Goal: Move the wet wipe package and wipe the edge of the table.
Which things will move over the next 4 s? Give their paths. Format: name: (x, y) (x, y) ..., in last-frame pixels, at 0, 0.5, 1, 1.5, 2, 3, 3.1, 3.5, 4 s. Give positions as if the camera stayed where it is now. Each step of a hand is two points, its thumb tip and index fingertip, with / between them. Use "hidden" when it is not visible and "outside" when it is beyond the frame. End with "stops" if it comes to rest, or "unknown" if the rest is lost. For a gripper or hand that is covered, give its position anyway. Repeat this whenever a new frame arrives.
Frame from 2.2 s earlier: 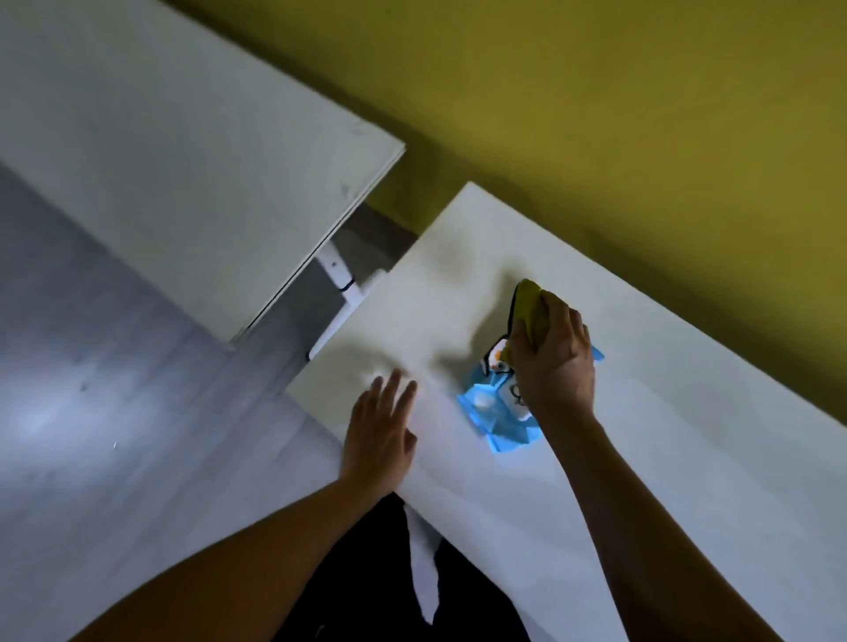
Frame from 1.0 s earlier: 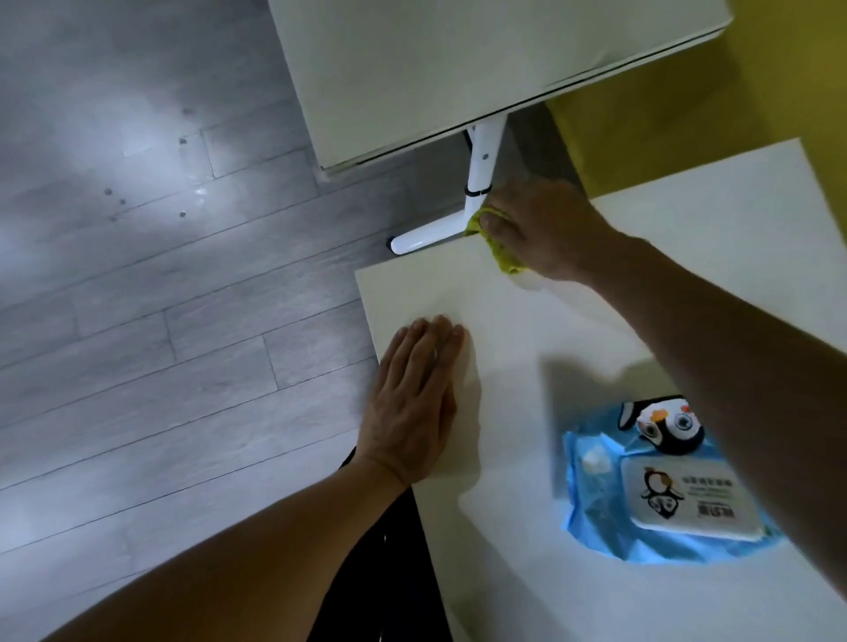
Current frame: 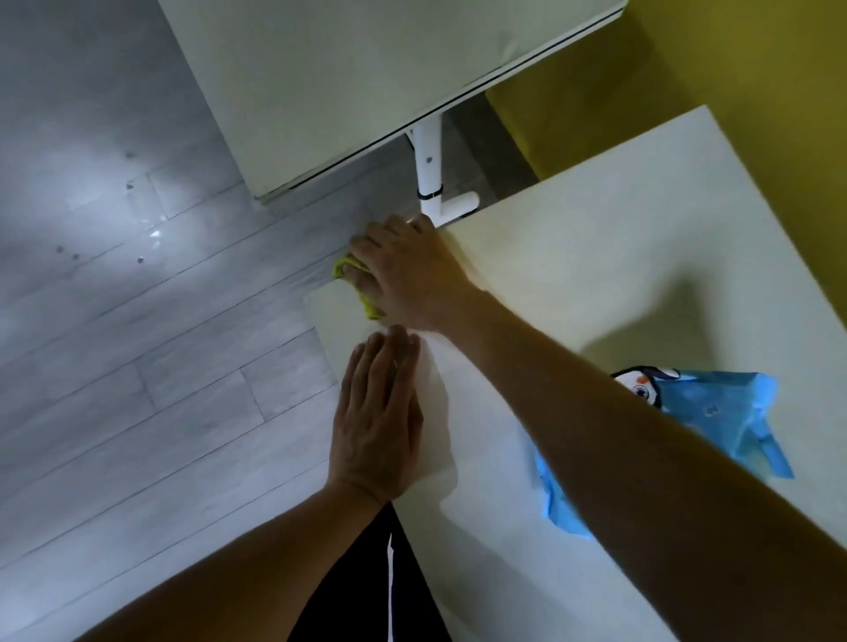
yellow and black cleaning cloth: (364, 283) (572, 178) (650, 141) (644, 124) (719, 182) (788, 280) (738, 216) (823, 340) (793, 311)
left hand: (408, 391)/(399, 337) (448, 343)/(459, 305) (553, 275)/(563, 237) (549, 278)/(560, 239) (551, 284)/(553, 250) (641, 257)/(671, 217) (637, 257)/(667, 217) (633, 264)/(662, 222) (583, 235)/(611, 190)
right hand: (346, 272)/(354, 254) (578, 141)/(591, 157) (663, 102)/(664, 122) (662, 103)/(659, 112) (743, 166)/(755, 168) (808, 261)/(828, 254) (750, 209)/(775, 191) outside/(845, 338) (827, 297)/(808, 337)

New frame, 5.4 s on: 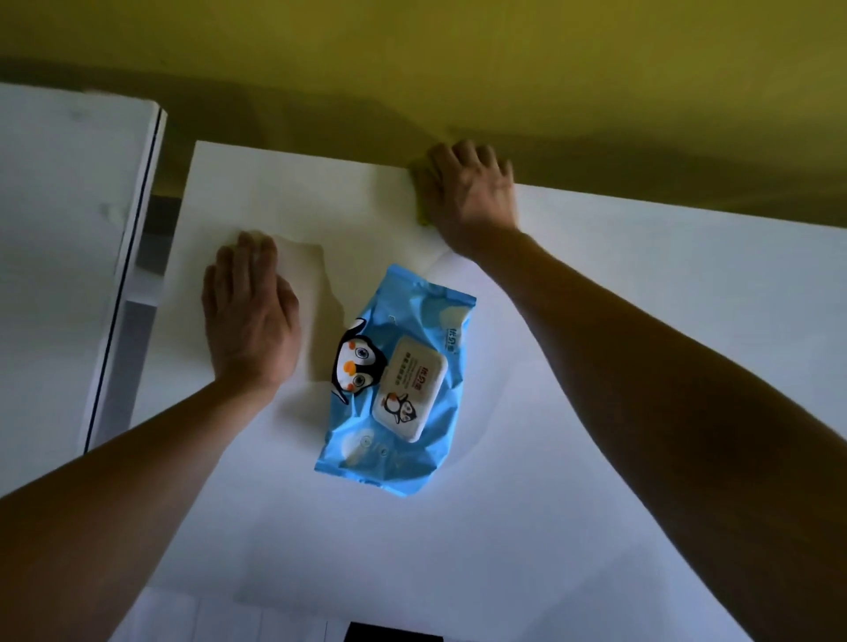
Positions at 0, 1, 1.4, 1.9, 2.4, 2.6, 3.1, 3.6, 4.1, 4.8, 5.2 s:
yellow and black cleaning cloth: (429, 191) (539, 199) (693, 216) (670, 215) (599, 205) (668, 214) (652, 215) outside (799, 234) (823, 237) outside
left hand: (282, 280)/(261, 238) (593, 339)/(576, 292) (593, 332)/(576, 287) (592, 332)/(579, 284) (591, 333)/(579, 287) (591, 333)/(580, 286) (590, 335)/(577, 288) (593, 336)/(582, 290) outside/(842, 327) (841, 374)/(844, 324) outside/(846, 322)
right hand: (422, 171)/(438, 167) (542, 175)/(544, 177) (710, 197)/(706, 196) (687, 201)/(683, 196) (611, 188)/(609, 187) (681, 203)/(675, 196) (677, 199)/(674, 199) outside (827, 215)/(806, 212) outside/(826, 214) outside

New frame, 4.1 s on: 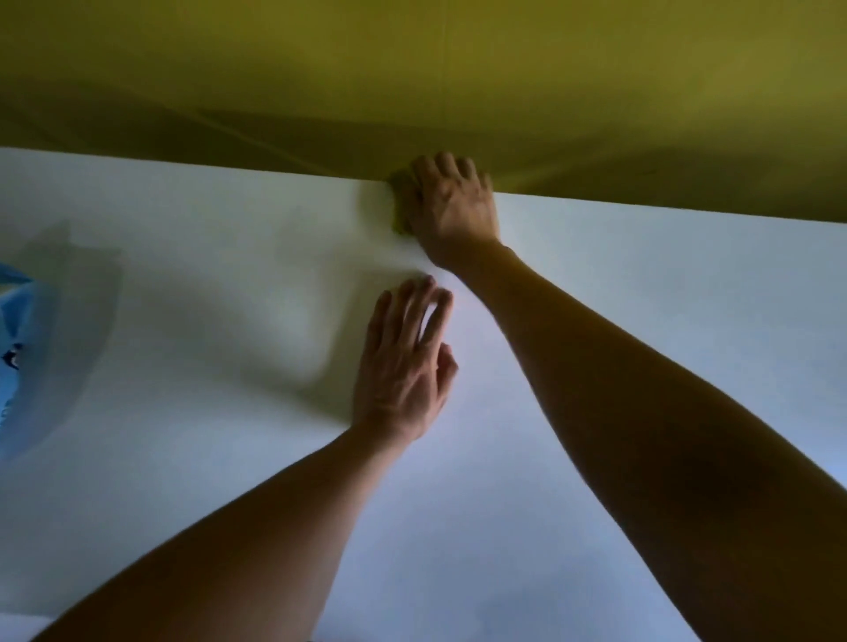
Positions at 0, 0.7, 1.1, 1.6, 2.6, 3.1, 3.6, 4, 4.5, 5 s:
yellow and black cleaning cloth: (405, 201) (431, 204) (581, 214) (585, 216) (709, 225) (590, 220) (810, 229) (702, 222) (785, 230) outside
left hand: (437, 340)/(436, 291) (432, 336)/(435, 287) (434, 336)/(436, 285) (434, 337)/(437, 288) (439, 339)/(440, 292) (528, 346)/(520, 296) (693, 366)/(698, 312) (688, 362)/(701, 309) (694, 364)/(699, 312) (810, 414)/(840, 362)
right hand: (407, 181)/(419, 180) (433, 184)/(442, 181) (604, 186)/(608, 181) (601, 203)/(599, 200) (731, 209)/(730, 206) (609, 197)/(608, 205) outside/(824, 213) (720, 209)/(702, 207) (817, 228)/(809, 224) outside

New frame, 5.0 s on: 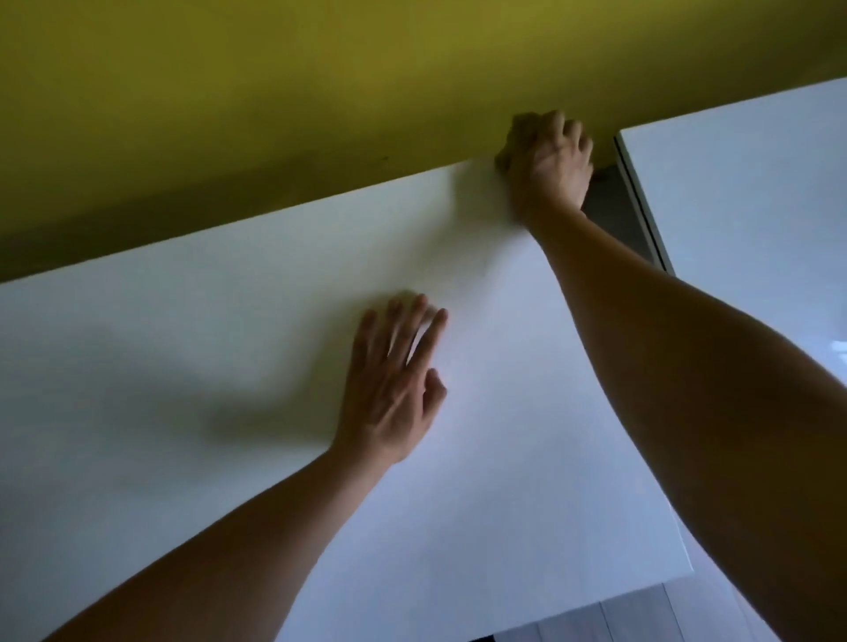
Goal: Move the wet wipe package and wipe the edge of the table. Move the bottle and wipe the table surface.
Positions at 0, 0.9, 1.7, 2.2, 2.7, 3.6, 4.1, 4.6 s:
yellow and black cleaning cloth: (519, 140) (651, 378) outside outside outside outside outside (747, 302)
left hand: (421, 367)/(429, 309) (429, 377)/(430, 325) (623, 586)/(608, 521) (778, 611)/(754, 536) (775, 612)/(779, 540) (763, 614)/(787, 543) (801, 582)/(774, 547) (778, 494)/(761, 437)
right hand: (528, 136)/(548, 130) (674, 376)/(666, 381) outside (841, 488)/(845, 437) outside outside outside/(826, 344) (730, 348)/(724, 296)

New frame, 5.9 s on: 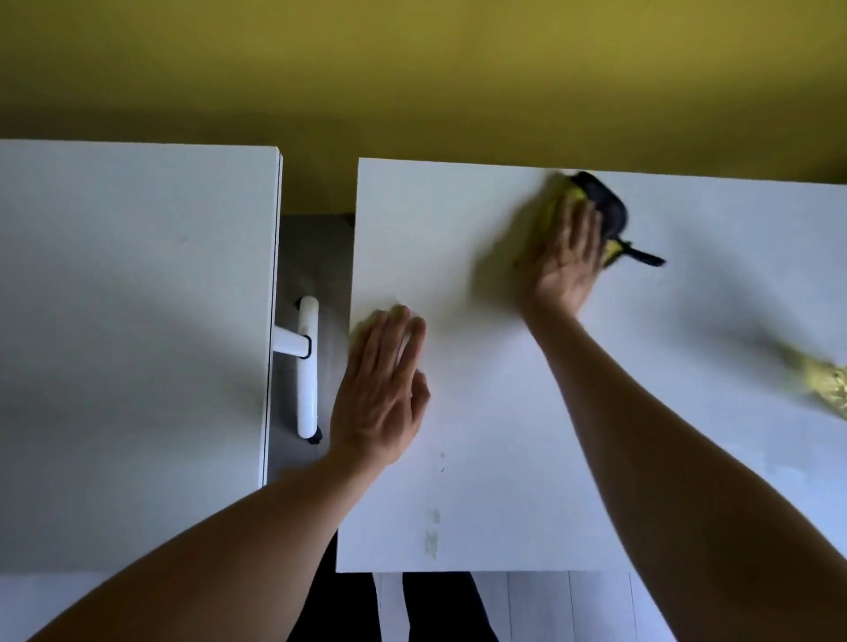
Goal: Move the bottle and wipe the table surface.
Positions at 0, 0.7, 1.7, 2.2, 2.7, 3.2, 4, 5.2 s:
yellow and black cleaning cloth: (582, 220) (590, 173) (461, 280) (687, 396) (575, 474) (815, 490) (648, 382) (761, 264)
left hand: (414, 370)/(413, 320) (414, 364)/(414, 317) (413, 365)/(410, 320) (418, 364)/(418, 324) (512, 441)/(511, 400) (511, 442)/(516, 398) (508, 437)/(508, 395) (536, 317)/(528, 276)
right hand: (537, 238)/(568, 202) (543, 189)/(577, 153) (428, 322)/(432, 279) (643, 415)/(664, 371) (535, 510)/(548, 464) (761, 505)/(797, 464) (602, 415)/(636, 371) (717, 287)/(742, 245)

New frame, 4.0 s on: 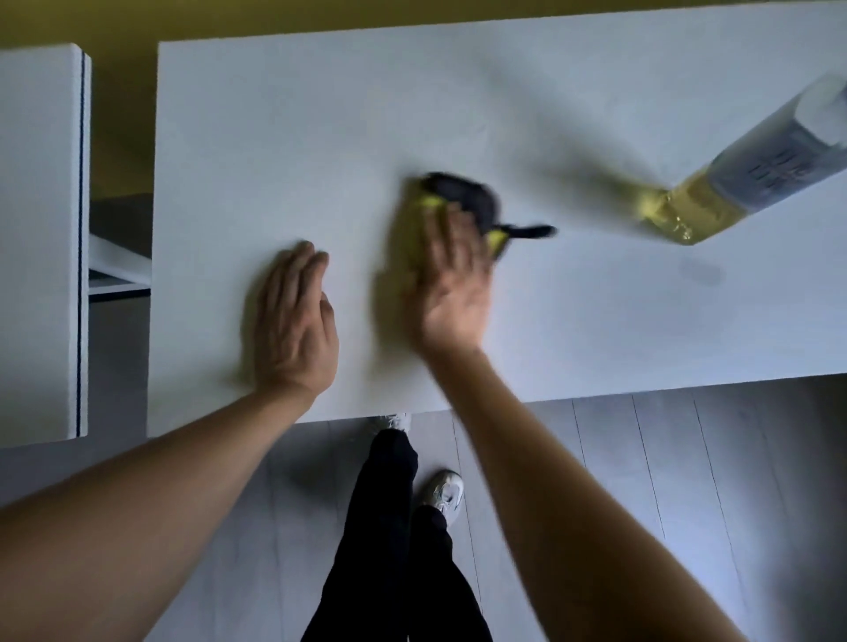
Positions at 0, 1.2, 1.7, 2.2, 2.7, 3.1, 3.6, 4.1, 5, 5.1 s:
yellow and black cleaning cloth: (454, 225) (567, 93) (401, 60) (346, 25) (550, 13) (425, 69) (470, 146) (579, 274) stops
plastic drink bottle with blue cap: (757, 169) (757, 169) (757, 169) (757, 169) (757, 169) (757, 169) (757, 169) (757, 169) (458, 124) (392, 125)
left hand: (315, 294)/(318, 257) (336, 174)/(329, 138) (336, 161)/(329, 121) (332, 158)/(326, 121) (335, 154)/(329, 114) (333, 155)/(329, 113) (336, 150)/(332, 111) (528, 199)/(501, 145) (502, 161)/(431, 124) (445, 157)/(366, 128)
right hand: (417, 266)/(441, 215) (529, 126)/(552, 80) (391, 104)/(388, 59) (329, 63)/(327, 23) (512, 43)/(532, 8) (405, 106)/(408, 67) (437, 190)/(448, 143) (553, 326)/(558, 267) stops

